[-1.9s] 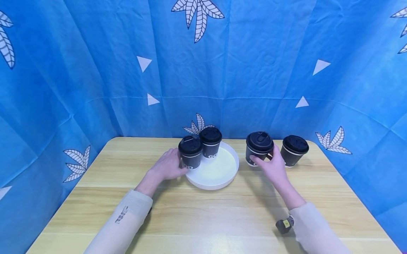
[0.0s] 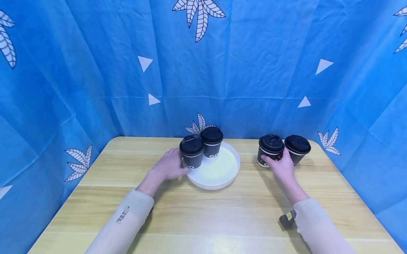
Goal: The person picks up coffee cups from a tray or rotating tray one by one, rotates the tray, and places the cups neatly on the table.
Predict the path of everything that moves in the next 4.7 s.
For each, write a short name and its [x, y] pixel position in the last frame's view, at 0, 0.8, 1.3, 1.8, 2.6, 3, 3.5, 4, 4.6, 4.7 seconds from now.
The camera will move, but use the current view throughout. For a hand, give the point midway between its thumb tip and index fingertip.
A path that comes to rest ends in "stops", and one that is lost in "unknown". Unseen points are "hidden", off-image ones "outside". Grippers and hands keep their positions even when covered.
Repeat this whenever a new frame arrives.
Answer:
right hand: [269, 151] [270, 153] [276, 156] [284, 156] [262, 148] [249, 149] [241, 153] [237, 157] stops

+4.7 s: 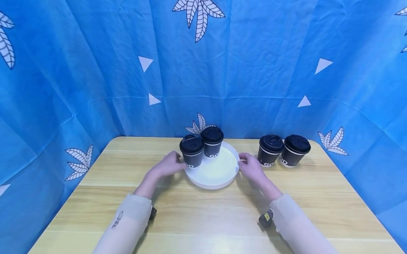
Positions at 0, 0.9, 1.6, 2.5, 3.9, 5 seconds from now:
black lidded coffee cup: [212, 143] [214, 142] [216, 143] [218, 143] [221, 146] [223, 147]
black lidded coffee cup: [192, 152] [192, 150] [193, 147] [195, 144] [199, 142] [202, 140]

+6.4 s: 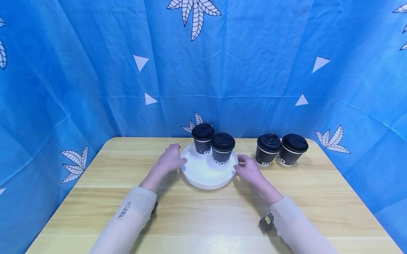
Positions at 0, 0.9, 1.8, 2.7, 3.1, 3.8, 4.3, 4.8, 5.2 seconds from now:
right hand: [234, 161] [235, 165] [237, 149] [226, 148] [223, 149] stops

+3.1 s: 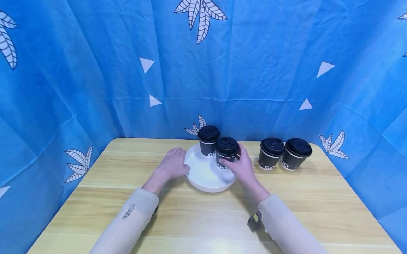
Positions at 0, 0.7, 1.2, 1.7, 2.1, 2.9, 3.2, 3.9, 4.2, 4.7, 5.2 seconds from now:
black lidded coffee cup: [226, 153] [226, 154] [227, 154] [227, 152] [228, 150] [235, 151] [238, 153] [246, 155] [250, 157] [256, 160] [264, 163]
right hand: [226, 151] [225, 153] [225, 153] [225, 152] [226, 150] [233, 151] [236, 152] [244, 154] [248, 156] [254, 159] [262, 162]

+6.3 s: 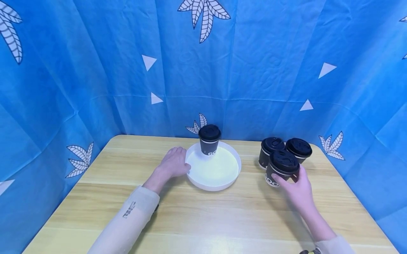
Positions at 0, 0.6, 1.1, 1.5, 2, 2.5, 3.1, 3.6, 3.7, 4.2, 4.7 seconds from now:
black lidded coffee cup: [281, 169] [293, 171] [302, 173] [307, 176] [309, 175] stops
right hand: [281, 168] [293, 170] [300, 175] [307, 176] [309, 176] [310, 176] [316, 167] [310, 158] [307, 156] [291, 148] [270, 147]

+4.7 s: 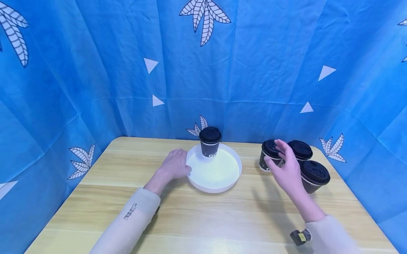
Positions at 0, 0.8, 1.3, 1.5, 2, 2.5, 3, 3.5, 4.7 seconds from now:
black lidded coffee cup: [210, 142] [210, 142] [210, 142] [210, 142] [211, 142] [212, 142] [215, 142] [217, 142] [221, 144]
right hand: [270, 149] [244, 160] [240, 165] [240, 166] [239, 166] stops

